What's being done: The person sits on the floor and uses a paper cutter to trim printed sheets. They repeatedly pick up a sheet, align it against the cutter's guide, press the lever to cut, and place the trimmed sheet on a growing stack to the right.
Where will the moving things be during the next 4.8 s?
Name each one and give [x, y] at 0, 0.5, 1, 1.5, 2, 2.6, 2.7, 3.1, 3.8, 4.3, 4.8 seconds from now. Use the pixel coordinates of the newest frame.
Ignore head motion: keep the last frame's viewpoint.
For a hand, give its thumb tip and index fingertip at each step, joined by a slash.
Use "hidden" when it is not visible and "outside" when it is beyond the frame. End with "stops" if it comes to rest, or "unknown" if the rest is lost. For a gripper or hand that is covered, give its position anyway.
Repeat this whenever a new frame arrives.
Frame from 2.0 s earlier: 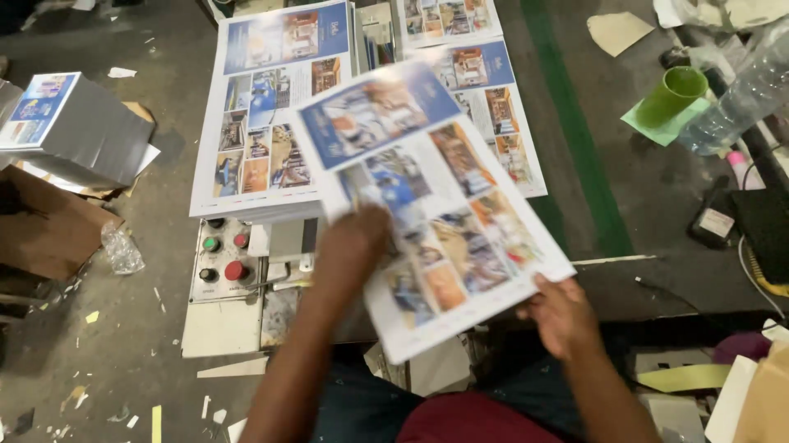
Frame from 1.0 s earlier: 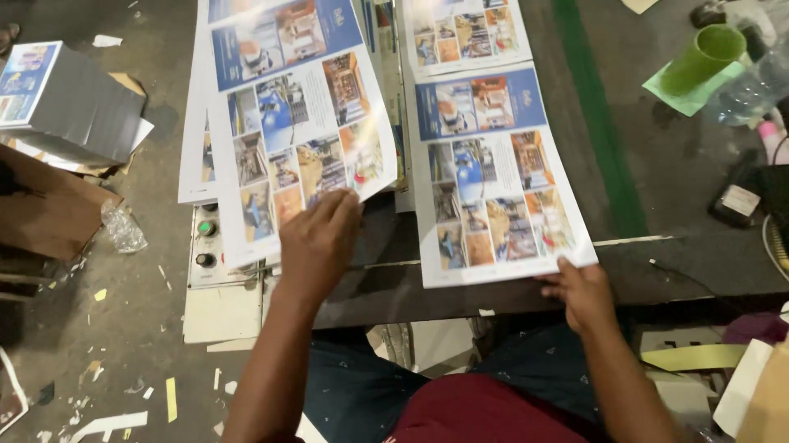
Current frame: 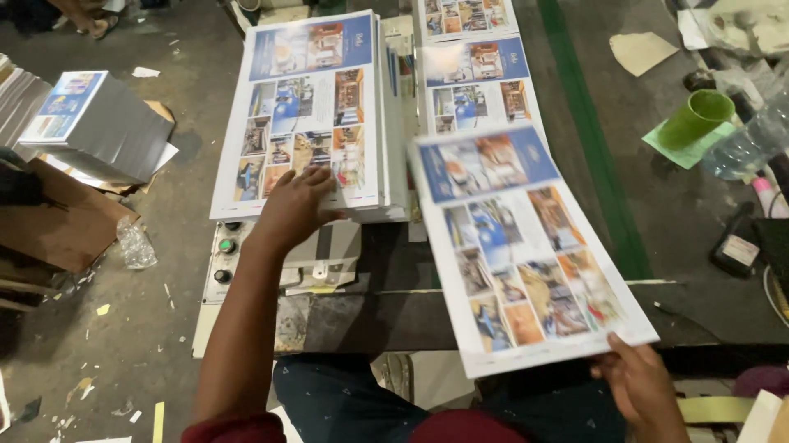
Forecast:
printed brochure sheet: [524, 246] [517, 242] [499, 94] [499, 94] [499, 94] [499, 94] [499, 94] hidden hidden hidden hidden
printed brochure sheet: [302, 111] [305, 127] [352, 175] [470, 209] [546, 251] [517, 195] [494, 93] stops
printed brochure sheet: hidden hidden [255, 132] [255, 132] [317, 116] [364, 163] [384, 174] [447, 195] [520, 261] [503, 198] [466, 62]
printed brochure sheet: hidden hidden hidden hidden hidden hidden [268, 130] [268, 130] [316, 111] [359, 166] [399, 201]
left hand: [345, 215]/[333, 177] [330, 186]/[332, 186] [398, 268]/[396, 255] [417, 267]/[419, 252] [323, 196]/[321, 179] [383, 248]/[384, 239] [398, 272]/[398, 260] [467, 310]/[466, 287] [305, 165]/[305, 168] [381, 253]/[381, 246] [481, 309]/[482, 286]
right hand: [610, 336]/[603, 327] [588, 351]/[580, 342] [571, 299]/[571, 285] [554, 302]/[545, 293] [616, 374]/[609, 363] [567, 288]/[563, 279] [565, 297]/[565, 284] [526, 301]/[514, 287] [605, 374]/[598, 365] [579, 293]/[578, 282] [515, 285]/[501, 275]

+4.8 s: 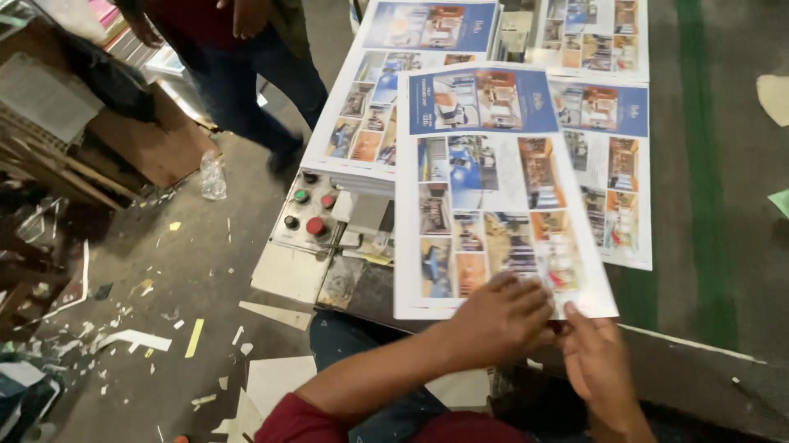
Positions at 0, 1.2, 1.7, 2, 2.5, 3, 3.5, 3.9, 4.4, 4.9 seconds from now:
printed brochure sheet: [493, 191] [591, 220] [630, 92] [630, 92] [630, 92] [630, 92] hidden hidden hidden hidden
printed brochure sheet: [382, 92] [415, 82] [512, 183] [573, 237] [590, 281] [602, 210] [645, 135] stops
printed brochure sheet: hidden hidden [415, 94] [415, 94] [424, 89] [428, 101] [412, 93] [506, 141] [590, 271] [585, 200]
printed brochure sheet: hidden hidden hidden hidden hidden hidden hidden [365, 133] [421, 126] [412, 123]
left hand: [535, 326]/[542, 303] [394, 141]/[390, 144] [521, 320]/[529, 292] [431, 204]/[429, 169] [395, 145]/[398, 144] [406, 188]/[409, 176] [363, 162]/[363, 155] [477, 248]/[480, 237] [414, 233]/[420, 195] [399, 210]/[401, 198]
right hand: [574, 313]/[560, 300] [628, 333]/[623, 322] [559, 314]/[549, 295] [646, 364]/[642, 344] [638, 423]/[637, 409] [632, 327]/[627, 319] [566, 319]/[564, 302] [526, 278]/[520, 254] [654, 407]/[649, 390] [620, 295]/[620, 283]

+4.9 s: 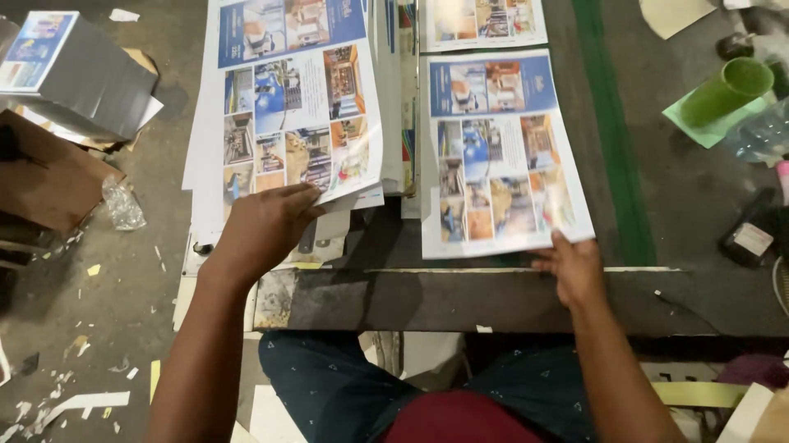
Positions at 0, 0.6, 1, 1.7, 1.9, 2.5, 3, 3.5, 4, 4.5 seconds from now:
printed brochure sheet: [499, 154] [490, 28] [490, 28] [490, 28] [490, 28] hidden hidden hidden hidden hidden
printed brochure sheet: [296, 111] [387, 153] [499, 208] [503, 156] [494, 58] [494, 58] [494, 58] [494, 58] hidden hidden
printed brochure sheet: hidden [245, 110] [290, 108] [287, 99] [334, 140] [518, 234] [514, 222] [520, 74] stops
printed brochure sheet: hidden hidden hidden hidden [222, 80] [296, 83] [289, 76] [305, 79] [472, 183] [545, 237]
left hand: [314, 208]/[314, 195] [440, 281]/[448, 248] [346, 222]/[334, 177] [310, 173]/[310, 169] [395, 247]/[399, 230] [339, 193]/[311, 141] [298, 140]/[297, 146] [322, 173]/[325, 165] [380, 226]/[388, 205] [326, 169]/[325, 150]
right hand: [553, 233]/[551, 221] [492, 256]/[486, 233] [597, 309]/[593, 293] [572, 234]/[567, 227] [534, 266]/[536, 245] [626, 324]/[617, 307] [593, 316]/[592, 301] [574, 275]/[588, 258] [556, 267]/[553, 247] [610, 343]/[610, 324]

